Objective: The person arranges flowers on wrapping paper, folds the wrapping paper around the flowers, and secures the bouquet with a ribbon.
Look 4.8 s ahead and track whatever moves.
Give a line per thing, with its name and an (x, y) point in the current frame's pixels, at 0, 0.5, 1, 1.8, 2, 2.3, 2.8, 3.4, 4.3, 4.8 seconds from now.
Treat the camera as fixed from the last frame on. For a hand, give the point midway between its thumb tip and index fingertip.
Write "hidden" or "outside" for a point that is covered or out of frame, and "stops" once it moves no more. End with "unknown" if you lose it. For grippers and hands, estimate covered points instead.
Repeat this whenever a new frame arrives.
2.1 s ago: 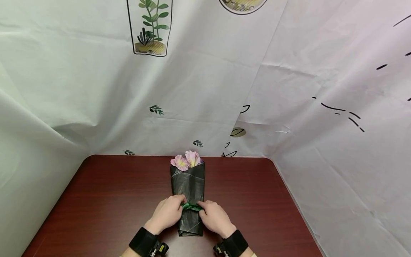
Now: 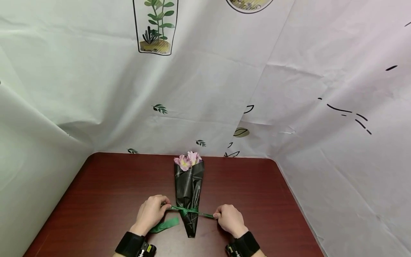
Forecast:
left hand: (170, 210) (168, 211) (165, 211) (156, 211) (156, 210) (166, 210) (164, 213) (172, 206) (185, 202) (186, 206)
right hand: (215, 220) (218, 221) (224, 221) (223, 219) (219, 212) (206, 212) (206, 218) (204, 215) stops

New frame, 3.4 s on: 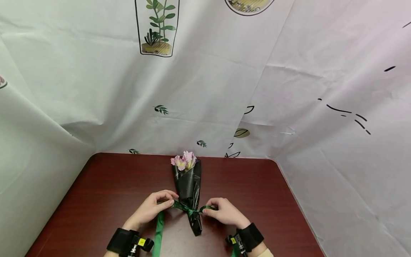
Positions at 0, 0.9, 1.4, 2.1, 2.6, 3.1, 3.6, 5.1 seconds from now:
left hand: (173, 205) (186, 201) (188, 205) (163, 222) (162, 216) (165, 231) (180, 210) (186, 209)
right hand: (205, 214) (203, 215) (204, 215) (203, 215) (204, 215) (204, 215) (204, 215) (210, 196)

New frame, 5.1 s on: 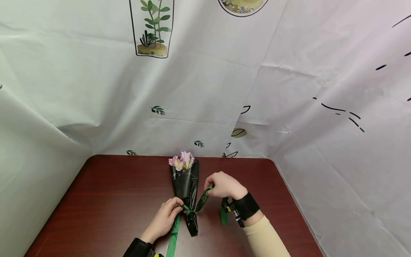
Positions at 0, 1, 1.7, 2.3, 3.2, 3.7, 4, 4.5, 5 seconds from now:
green satin ribbon: (189, 211) (186, 207) (185, 206) (182, 209) (181, 207) stops
left hand: (183, 209) (184, 211) (183, 210) (169, 199) (173, 216) (174, 207) (163, 199) (181, 219) (176, 201)
right hand: (207, 196) (188, 194) (187, 209) (188, 210) (188, 207) (190, 207) (189, 206) (186, 201) (187, 200)

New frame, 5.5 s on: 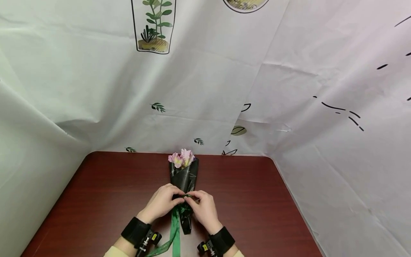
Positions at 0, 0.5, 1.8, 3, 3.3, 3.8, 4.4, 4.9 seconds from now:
right hand: (185, 198) (185, 204) (172, 221) (178, 212) (182, 210) (187, 208) (187, 204) (190, 206)

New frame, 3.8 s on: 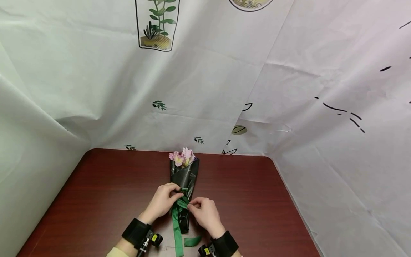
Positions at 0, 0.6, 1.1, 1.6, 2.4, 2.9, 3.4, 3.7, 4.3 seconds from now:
left hand: (183, 196) (184, 198) (188, 202) (188, 205) (187, 205) (186, 207) (186, 205) (185, 205) (183, 194)

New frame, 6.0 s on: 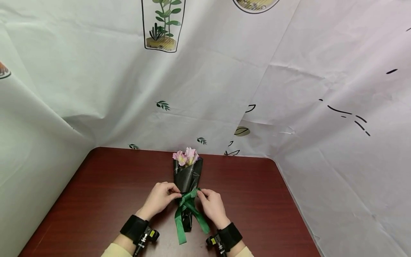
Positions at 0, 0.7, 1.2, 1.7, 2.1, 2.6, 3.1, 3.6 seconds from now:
left hand: (181, 198) (173, 195) (170, 199) (170, 199) (165, 202) (164, 203) (167, 189) (169, 182)
right hand: (198, 197) (203, 199) (205, 197) (198, 190) (203, 193) (207, 194) (206, 190) (206, 188)

